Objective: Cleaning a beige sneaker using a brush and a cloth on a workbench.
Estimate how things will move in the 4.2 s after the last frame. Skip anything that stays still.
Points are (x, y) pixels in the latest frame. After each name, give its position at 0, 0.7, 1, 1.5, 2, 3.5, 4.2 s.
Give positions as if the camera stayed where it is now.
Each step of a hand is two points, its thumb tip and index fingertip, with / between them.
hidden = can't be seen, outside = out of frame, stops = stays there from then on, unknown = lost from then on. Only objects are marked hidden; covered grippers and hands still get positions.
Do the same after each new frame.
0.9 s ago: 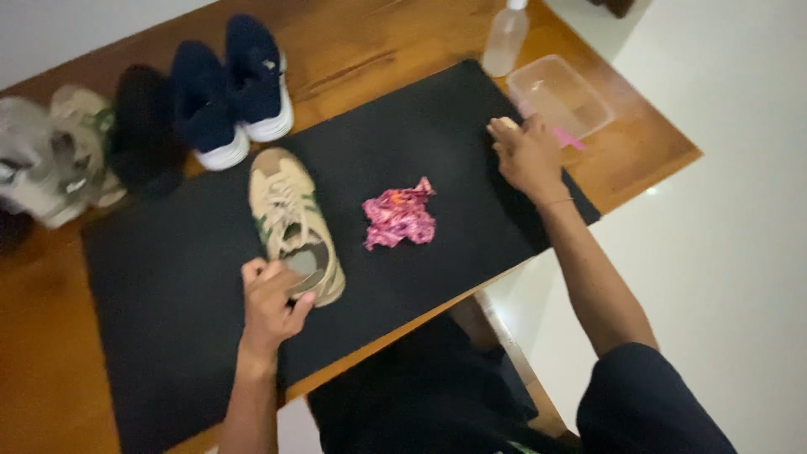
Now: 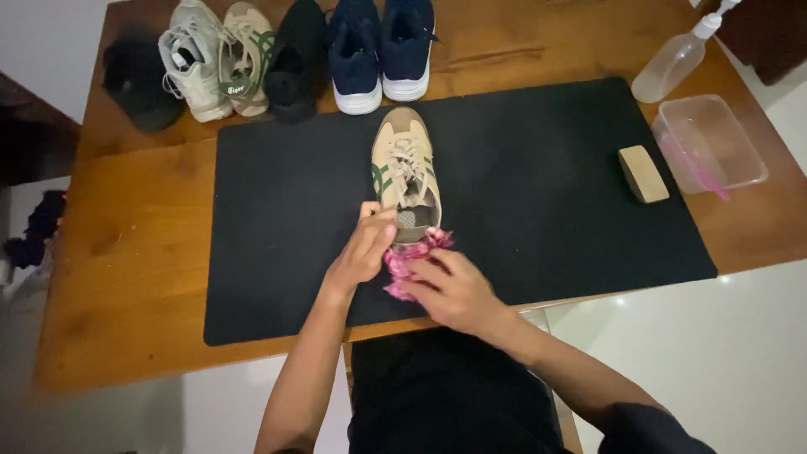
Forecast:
pink patterned cloth: (411, 261) (417, 253) (432, 254) (401, 250) (405, 264) (575, 126) (605, 129)
wooden shoe brush: (643, 174) (643, 174) (643, 174) (643, 174) (643, 174) (643, 174) (694, 130)
left hand: (393, 224)/(387, 249) (400, 226)/(385, 251) (400, 225)/(383, 252) (372, 229)/(386, 251) (379, 230)/(389, 248) (420, 244)/(401, 247) (418, 245)/(401, 252)
right hand: (412, 289)/(404, 287) (428, 266)/(416, 261) (439, 265)/(436, 262) (394, 273)/(387, 266) (411, 269)/(406, 267) (567, 141)/(573, 116) (704, 141)/(692, 135)

